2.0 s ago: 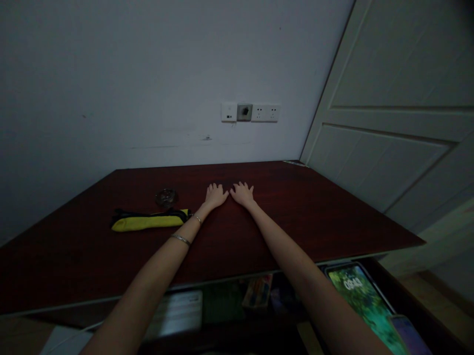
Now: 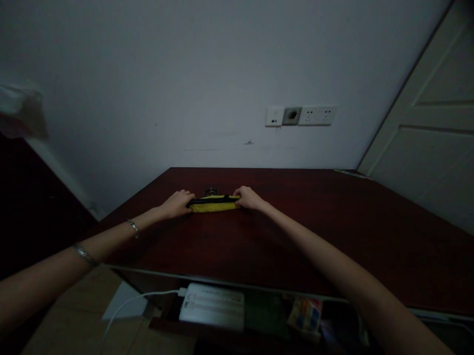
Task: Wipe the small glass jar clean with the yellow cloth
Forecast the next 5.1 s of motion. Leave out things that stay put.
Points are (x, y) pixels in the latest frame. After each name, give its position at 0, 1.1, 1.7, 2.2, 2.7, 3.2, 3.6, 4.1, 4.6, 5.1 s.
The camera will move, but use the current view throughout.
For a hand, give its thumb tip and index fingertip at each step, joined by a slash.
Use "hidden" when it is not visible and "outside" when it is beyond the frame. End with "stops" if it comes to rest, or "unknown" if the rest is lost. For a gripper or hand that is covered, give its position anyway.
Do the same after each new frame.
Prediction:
yellow cloth with black trim: (215, 203) (211, 198) (213, 197) (253, 195) (282, 201) (275, 201) (274, 202) (275, 203) (271, 203) (283, 200)
small glass jar: (213, 192) (211, 191) (213, 189) (253, 186) (284, 192) (279, 192) (279, 193) (282, 193) (286, 194) (286, 194)
left hand: (191, 209)/(194, 203) (198, 183)/(203, 186) (202, 181)/(209, 184) unknown
right hand: (238, 203)/(233, 199) (222, 182)/(217, 183) (223, 182)/(218, 184) (262, 177)/(254, 180) (289, 185)/(280, 186) (282, 187)/(274, 188) (280, 188)/(273, 189) (281, 190)/(275, 188) (281, 210)/(272, 198) (288, 207)/(285, 203)

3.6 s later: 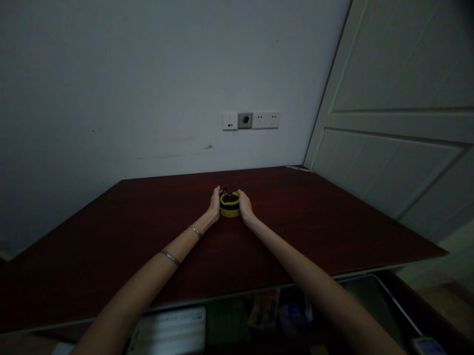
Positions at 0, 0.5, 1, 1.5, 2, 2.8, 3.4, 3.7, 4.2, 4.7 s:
yellow cloth with black trim: (230, 207) (230, 208) (226, 209) (231, 205) (247, 196) (242, 204) (248, 184) (228, 200) stops
left hand: (219, 187)/(226, 191) (224, 193)/(225, 193) (216, 198)/(216, 191) (219, 186)/(215, 177) (244, 209)/(239, 171) (237, 197)/(231, 179) (234, 211)/(220, 191) (236, 210)/(229, 195) (234, 211)/(229, 198) (235, 211)/(229, 199)
right hand: (240, 191)/(234, 192) (240, 192)/(235, 191) (240, 213)/(231, 202) (243, 209)/(241, 206) (248, 192)/(246, 188) (240, 203)/(238, 188) (248, 189)/(243, 177) (232, 200)/(224, 197) (233, 204)/(228, 206) (234, 207)/(232, 205)

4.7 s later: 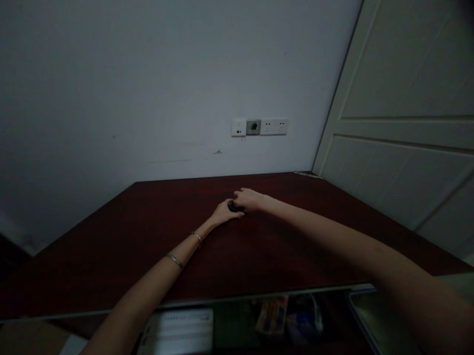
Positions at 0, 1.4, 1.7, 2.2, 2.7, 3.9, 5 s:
yellow cloth with black trim: (236, 204) (257, 193) (248, 199) (237, 202) (237, 205) (246, 209) (260, 191)
right hand: (242, 210)/(240, 209) (254, 189)/(255, 186) (244, 197)/(242, 189) (243, 204)/(235, 199) (244, 213)/(237, 208) (242, 208)/(241, 210) (265, 188)/(261, 187)

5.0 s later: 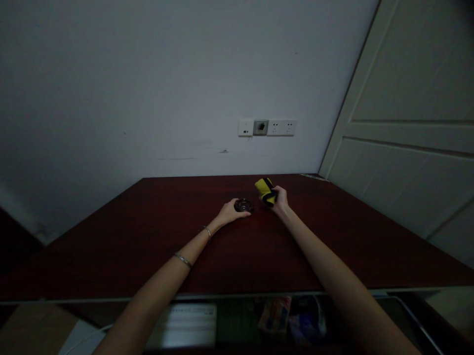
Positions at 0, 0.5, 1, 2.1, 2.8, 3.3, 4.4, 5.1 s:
yellow cloth with black trim: (266, 191) (258, 195) (256, 197) (244, 203) (245, 201) hidden (247, 202) (264, 190)
left hand: (250, 215)/(242, 202) (250, 214)/(242, 202) (249, 216)/(242, 200) (247, 216)/(243, 202) (248, 217)/(243, 201) (252, 214)/(246, 201) (251, 214)/(244, 201) (249, 214)/(237, 193)
right hand: (271, 188)/(267, 187) (257, 190)/(258, 188) (255, 192)/(255, 185) (250, 207)/(248, 210) (251, 206)/(247, 211) unknown

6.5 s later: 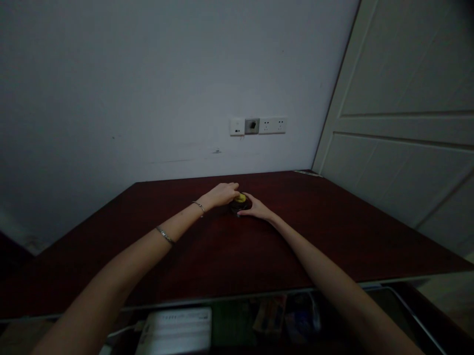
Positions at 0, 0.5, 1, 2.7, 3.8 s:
yellow cloth with black trim: (240, 198) hidden hidden (234, 202) (223, 204)

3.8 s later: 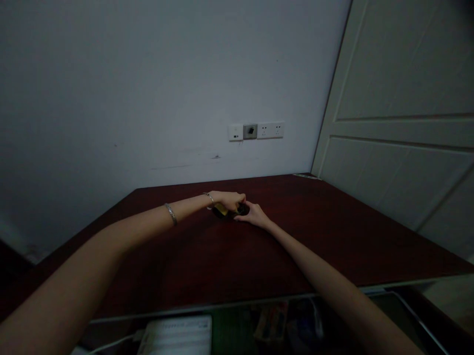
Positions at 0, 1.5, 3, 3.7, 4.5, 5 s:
yellow cloth with black trim: (223, 209) (238, 195) (236, 203) (235, 205) (245, 208) (255, 196)
left hand: (234, 211)/(243, 205) (235, 191)/(234, 181) (241, 219)/(234, 202) (240, 220)/(235, 206) (241, 220)/(235, 207) (241, 220)/(232, 202)
right hand: (237, 219)/(239, 205) (246, 194)/(247, 186) (240, 212)/(234, 212) (241, 209)/(238, 212) (239, 207)/(238, 209) (257, 197)/(251, 187)

